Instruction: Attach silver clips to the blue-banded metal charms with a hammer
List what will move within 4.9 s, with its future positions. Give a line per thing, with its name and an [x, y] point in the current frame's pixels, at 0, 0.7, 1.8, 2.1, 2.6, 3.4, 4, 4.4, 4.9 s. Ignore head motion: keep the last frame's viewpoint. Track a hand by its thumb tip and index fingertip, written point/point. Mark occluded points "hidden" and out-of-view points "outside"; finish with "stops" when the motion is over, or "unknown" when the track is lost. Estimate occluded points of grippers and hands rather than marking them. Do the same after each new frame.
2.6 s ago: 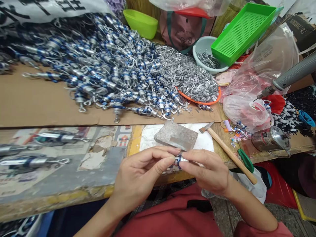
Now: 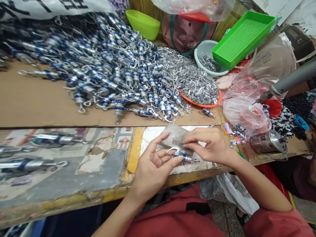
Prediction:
wooden-handled hammer: [211, 128] [221, 144] [224, 149] [205, 136] stops
left hand: [182, 156]/[167, 134] [183, 155]/[167, 134] [179, 158]/[175, 151] [178, 156]/[179, 155] [179, 157]/[176, 138] [181, 158]/[183, 160] [182, 157]/[171, 137] [183, 156]/[170, 135] [183, 155]/[169, 135]
right hand: [186, 141]/[182, 146] [212, 143]/[213, 133] [220, 146]/[216, 138] [193, 117]/[189, 118] [185, 140]/[182, 142] [195, 166]/[185, 167] [195, 116]/[189, 117] [190, 129]/[186, 129] [180, 151]/[179, 153]

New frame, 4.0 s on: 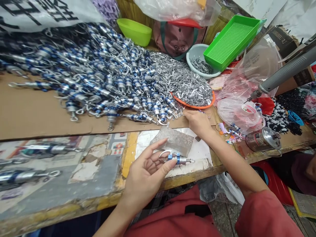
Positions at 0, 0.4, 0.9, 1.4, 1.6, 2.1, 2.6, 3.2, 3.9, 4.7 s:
wooden-handled hammer: [198, 138] [198, 138] [198, 138] [198, 138] [198, 138] [219, 153] [212, 157] hidden hidden [223, 152]
left hand: [176, 159]/[165, 140] [177, 158]/[164, 138] [177, 158]/[164, 138] [177, 159]/[164, 138] [176, 158]/[163, 138] [176, 159]/[162, 139] [177, 158]/[161, 136] [174, 157]/[168, 144] [173, 156]/[174, 152] [173, 161]/[175, 161]
right hand: [190, 118]/[184, 119] [184, 131]/[181, 131] [175, 153]/[173, 155] [167, 153]/[163, 153] [187, 139]/[179, 138] [212, 155]/[205, 141] [205, 157]/[191, 144] [185, 119]/[182, 120] [183, 120]/[180, 118] [187, 170]/[178, 172]

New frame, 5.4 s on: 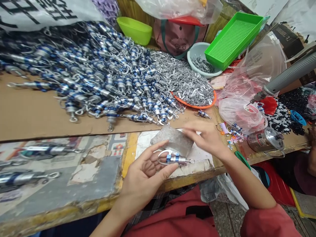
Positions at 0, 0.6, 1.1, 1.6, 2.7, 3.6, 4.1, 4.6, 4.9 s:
blue-banded metal charm: [176, 159] [176, 158] [174, 158] [174, 157] [176, 158] [173, 162] [181, 166] [186, 163] [179, 162]
left hand: [178, 163]/[169, 142] [177, 162]/[166, 138] [176, 161]/[165, 136] [176, 160]/[165, 138] [176, 162]/[166, 137] [177, 168]/[163, 145] [183, 175]/[166, 152] [186, 170]/[175, 146] [182, 164]/[161, 142]
right hand: [183, 132]/[178, 132] [184, 117]/[179, 118] [179, 152]/[171, 155] [181, 147]/[171, 147] [191, 150]/[182, 132] [184, 157]/[177, 161] [194, 161]/[184, 164] [201, 160]/[195, 165] [223, 177]/[211, 178]

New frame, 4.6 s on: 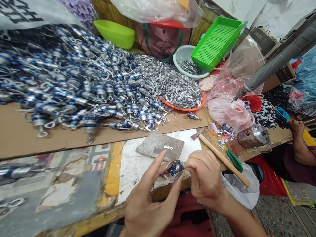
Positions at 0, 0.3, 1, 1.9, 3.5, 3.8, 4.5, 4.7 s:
wooden-handled hammer: [219, 155] [219, 155] [219, 155] [219, 155] [214, 148] [210, 146] [212, 153] [213, 156]
blue-banded metal charm: [175, 169] [168, 168] [164, 164] [161, 163] hidden outside stops
blue-banded metal charm: [90, 128] [90, 128] [90, 128] [90, 128] [90, 128] [90, 128] [151, 156] [160, 161]
small silver clip: [168, 147] [168, 147] [173, 139] [160, 160] hidden hidden hidden hidden
left hand: [176, 176]/[162, 152] [170, 171]/[148, 149] [165, 166]/[146, 145] [165, 165]/[148, 144] unknown
right hand: [190, 164]/[185, 169] [215, 177]/[204, 180] [179, 141]/[171, 142] [185, 162]/[167, 160] [209, 147]/[208, 137] [203, 142]/[201, 137] [175, 120]/[169, 120] [170, 133]/[166, 133]

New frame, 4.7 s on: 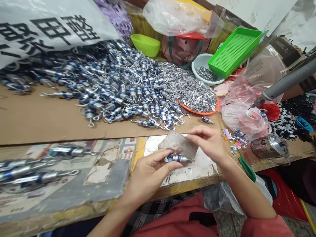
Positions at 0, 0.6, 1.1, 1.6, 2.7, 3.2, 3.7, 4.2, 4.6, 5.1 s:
wooden-handled hammer: [236, 165] [236, 165] [236, 165] [236, 165] [236, 165] [236, 165] [223, 151] [219, 160] [220, 158] [226, 160]
blue-banded metal charm: [177, 158] [177, 161] [180, 166] [182, 168] [181, 163] [179, 162] [182, 163] [181, 162] [180, 162] [183, 159]
left hand: [181, 160]/[181, 151] [177, 162]/[181, 154] [175, 164]/[178, 163] [176, 167]/[181, 168] [178, 161]/[165, 142] [179, 160]/[166, 141] [179, 160]/[165, 142] [180, 160]/[164, 141] [180, 161]/[169, 147] [179, 159]/[181, 160]
right hand: [186, 133]/[183, 133] [180, 161]/[180, 161] [189, 178]/[177, 181] [191, 175]/[183, 178] [193, 126]/[189, 127] [182, 156]/[177, 160] [215, 148]/[213, 140] [216, 167]/[199, 154] [215, 159]/[208, 145] [189, 123]/[183, 123]

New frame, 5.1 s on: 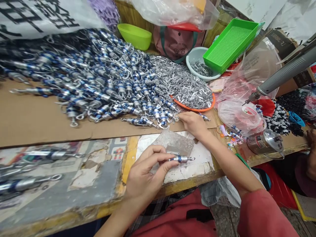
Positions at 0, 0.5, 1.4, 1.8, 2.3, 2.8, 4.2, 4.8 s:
blue-banded metal charm: [179, 159] [178, 160] [178, 164] [178, 166] [175, 163] [176, 163] [175, 160] [172, 160]
left hand: [175, 159]/[176, 159] [173, 163]/[170, 150] [176, 168]/[180, 163] [174, 168]/[175, 166] [177, 167]/[173, 153] [175, 162]/[165, 143] [176, 161]/[163, 140] [175, 161]/[164, 140]
right hand: [185, 121]/[179, 121] [182, 135]/[178, 134] [181, 167]/[177, 169] [189, 178]/[181, 178] [183, 170]/[180, 168] [177, 120]/[173, 123] [180, 145]/[177, 150] [184, 158]/[174, 167]

